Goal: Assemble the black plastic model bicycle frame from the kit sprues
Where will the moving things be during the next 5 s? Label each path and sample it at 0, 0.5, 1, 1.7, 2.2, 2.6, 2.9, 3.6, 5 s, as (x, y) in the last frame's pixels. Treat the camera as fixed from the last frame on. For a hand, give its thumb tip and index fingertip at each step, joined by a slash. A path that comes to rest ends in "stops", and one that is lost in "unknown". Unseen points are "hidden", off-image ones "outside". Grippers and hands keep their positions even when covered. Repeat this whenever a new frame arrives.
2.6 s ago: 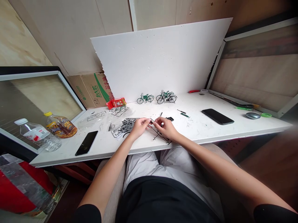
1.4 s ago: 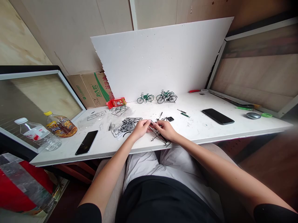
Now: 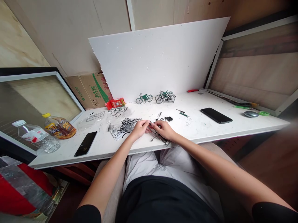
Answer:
right hand: (152, 124)/(155, 130) (152, 124)/(155, 131) (151, 125)/(155, 131) (153, 125)/(156, 131) (156, 128)/(155, 131) (156, 129)/(154, 129) (153, 127)/(153, 130) (153, 122)/(158, 127) (154, 123)/(153, 122)

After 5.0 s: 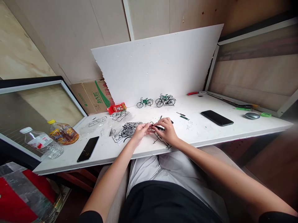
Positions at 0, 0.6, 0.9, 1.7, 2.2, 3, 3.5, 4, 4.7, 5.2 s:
black plastic kit sprue: (161, 136) (158, 127) (160, 127) (165, 129) (166, 134) (161, 130) (161, 130) (168, 138) (154, 147) (159, 138)
left hand: (151, 123)/(152, 126) (150, 119)/(152, 121) (154, 121)/(156, 123) (156, 124)/(156, 126) (157, 123)/(153, 128) (154, 121)/(154, 124) (158, 125)/(158, 126) (158, 125)/(157, 131) (152, 127)/(153, 131) (150, 123)/(153, 129)
right hand: (154, 126)/(153, 126) (157, 124)/(157, 123) (158, 123)/(159, 120) (155, 125)/(157, 129) (159, 128)/(159, 132) (155, 124)/(153, 123) (156, 125)/(150, 124) (156, 127)/(154, 129) (153, 129)/(152, 130) (157, 124)/(154, 127)

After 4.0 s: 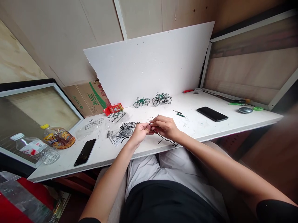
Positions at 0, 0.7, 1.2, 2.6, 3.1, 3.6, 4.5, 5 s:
black plastic kit sprue: (165, 136) (152, 146) (156, 137) (155, 148) (145, 153) (142, 156) (144, 141) (143, 123)
left hand: (155, 124)/(154, 130) (149, 126)/(150, 130) (147, 122)/(150, 129) (156, 127)/(153, 133) (155, 133)/(152, 137) (153, 141)/(152, 140) (147, 123)/(149, 123) (134, 115)/(145, 116)
right hand: (153, 126)/(152, 128) (150, 129)/(149, 130) (154, 123)/(151, 126) (158, 126)/(154, 131) (154, 129)/(153, 134) (152, 133)/(152, 137) (156, 127)/(149, 128) (158, 120)/(155, 118)

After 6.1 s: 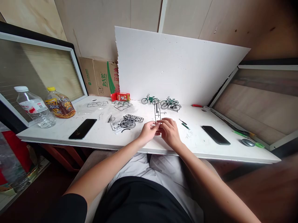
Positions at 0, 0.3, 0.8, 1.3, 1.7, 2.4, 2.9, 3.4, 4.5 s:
black plastic kit sprue: (158, 114) (156, 114) (157, 114) (168, 120) (167, 125) (161, 117) (162, 116) (158, 123) (158, 120)
left hand: (163, 122)/(160, 126) (159, 123)/(158, 126) (159, 121)/(158, 125) (162, 126)/(159, 131) (159, 129)/(157, 136) (160, 114)/(153, 121) (159, 105)/(158, 113) (156, 109)/(156, 115) (157, 108)/(157, 114)
right hand: (162, 126)/(157, 126) (162, 129)/(158, 130) (160, 124)/(158, 127) (164, 126)/(158, 126) (160, 129)/(157, 128) (158, 114)/(158, 117) (157, 110)/(156, 110) (158, 114)/(156, 114) (158, 111)/(156, 112)

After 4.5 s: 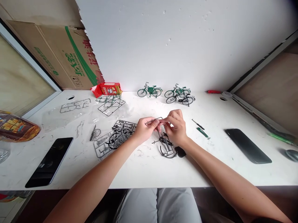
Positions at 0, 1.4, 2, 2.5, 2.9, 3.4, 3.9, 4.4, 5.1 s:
black plastic kit sprue: (164, 138) (152, 134) (153, 138) (153, 136) (155, 138) (154, 136) (148, 128) (150, 128) (152, 116)
left hand: (162, 119)/(162, 124) (158, 116)/(157, 118) (159, 118)/(159, 120) (157, 116)/(155, 120) (157, 117)/(157, 122) (159, 118)/(157, 121) (148, 108)/(148, 113) (148, 109)/(148, 113) (160, 122)/(160, 126)
right hand: (164, 120)/(160, 123) (162, 119)/(161, 120) (164, 119)/(161, 118) (161, 122)/(157, 118) (163, 122)/(158, 118) (162, 121)/(165, 126) (167, 118)/(168, 123) (157, 132)/(157, 132) (159, 125)/(162, 128)

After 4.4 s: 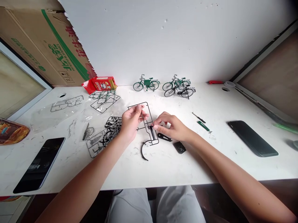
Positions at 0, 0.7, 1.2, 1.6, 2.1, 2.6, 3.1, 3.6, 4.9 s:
black plastic kit sprue: (146, 124) (148, 111) (148, 110) (144, 107) (146, 114) (148, 115) (148, 112) stops
left hand: (143, 103)/(144, 107) (157, 116)/(157, 121) (157, 116)/(159, 122) (153, 112)/(151, 114) (158, 119)/(155, 118) (158, 121)/(156, 119) (156, 120)/(155, 119) (153, 121)/(154, 121) (156, 121)/(154, 122)
right hand: (153, 128)/(154, 128) (156, 120)/(159, 123) (158, 118)/(163, 123) (158, 117)/(158, 111) (157, 118)/(153, 115) (158, 118)/(154, 116) (159, 118)/(155, 117) (159, 117)/(158, 122) (158, 117)/(156, 120)

